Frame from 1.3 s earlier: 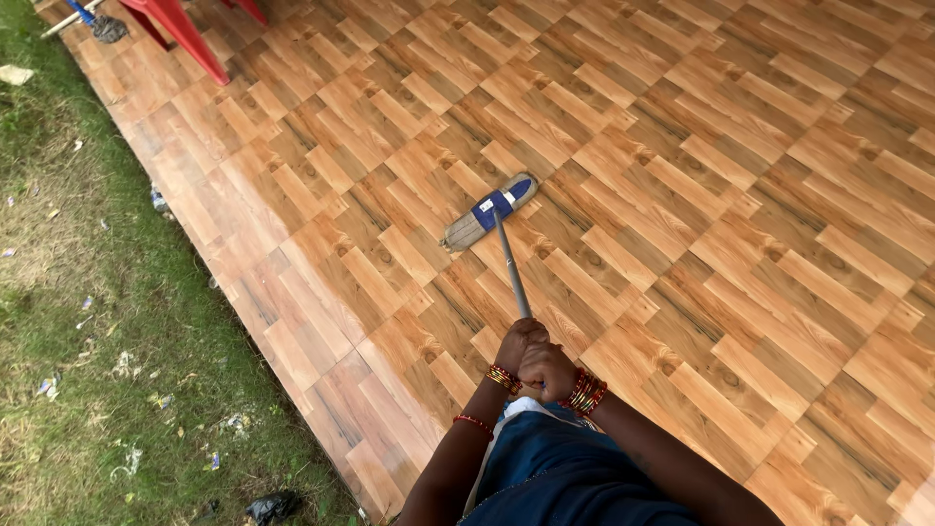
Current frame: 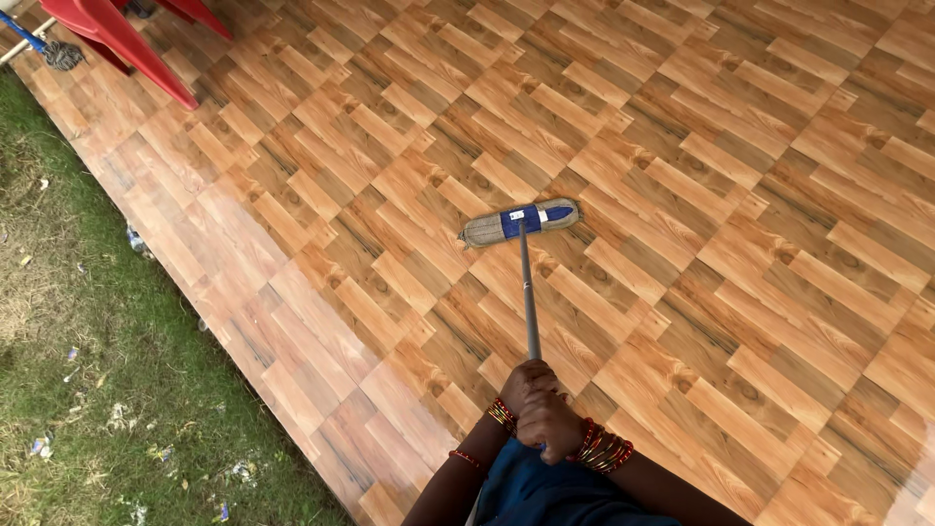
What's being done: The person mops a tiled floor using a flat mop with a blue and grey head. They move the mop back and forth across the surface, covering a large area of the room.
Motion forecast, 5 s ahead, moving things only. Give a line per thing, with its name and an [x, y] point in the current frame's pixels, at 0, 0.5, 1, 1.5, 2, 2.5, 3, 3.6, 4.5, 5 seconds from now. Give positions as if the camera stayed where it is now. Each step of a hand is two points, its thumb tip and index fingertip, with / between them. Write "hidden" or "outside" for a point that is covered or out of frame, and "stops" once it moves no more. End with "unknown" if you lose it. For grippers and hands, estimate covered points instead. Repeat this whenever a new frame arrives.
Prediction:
flat mop with blue and grey head: [527, 278] [521, 212] [526, 206] [532, 182] [539, 129] [539, 69] [546, 62] [547, 92] [579, 58] [614, 103]
left hand: [562, 393]/[543, 390] [547, 314]/[535, 311] [563, 299]/[552, 299] [563, 280]/[545, 283] [576, 229]/[561, 225] [560, 166]/[548, 161] [565, 161]/[550, 154] [563, 188]/[550, 185] [582, 152]/[569, 149] [615, 218]/[604, 213]
right hand: [546, 452]/[545, 437] [532, 356]/[534, 344] [553, 335]/[557, 325] [545, 330]/[550, 316] [559, 267]/[565, 255] [543, 210]/[544, 194] [545, 203]/[545, 190] [536, 228]/[542, 215] [552, 192]/[551, 181] [590, 260]/[590, 249]

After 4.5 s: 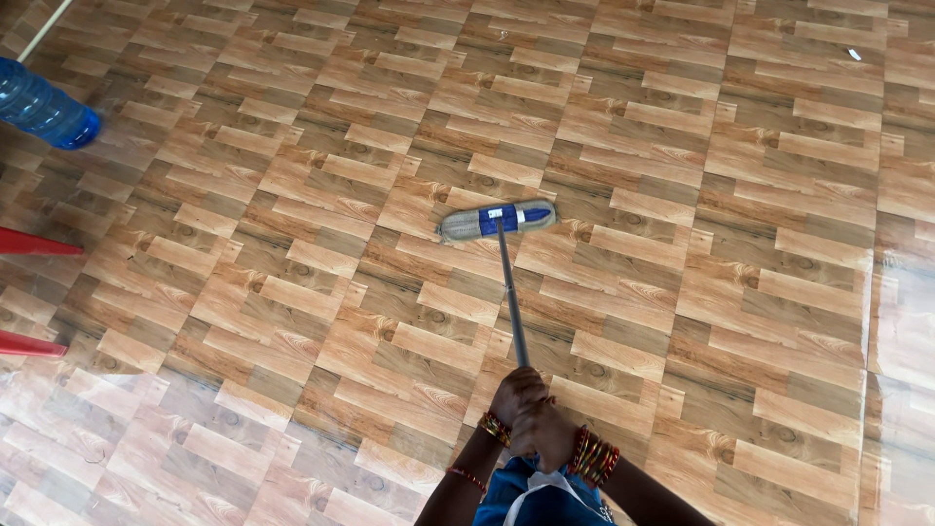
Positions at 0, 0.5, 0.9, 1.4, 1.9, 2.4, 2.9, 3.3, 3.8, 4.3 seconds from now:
flat mop with blue and grey head: [510, 282] [569, 332] [723, 491] [714, 494] [677, 365] [680, 337] [699, 392] [703, 428] [718, 420] [755, 440]
left hand: [555, 400]/[540, 399] [617, 465]/[605, 466] outside outside [704, 508]/[689, 504] [698, 465]/[677, 446] [725, 478]/[696, 480] [735, 523]/[714, 523] [688, 496]/[661, 512] outside
right hand: [541, 462]/[536, 452] outside outside outside outside [670, 525]/[674, 522] outside outside outside outside

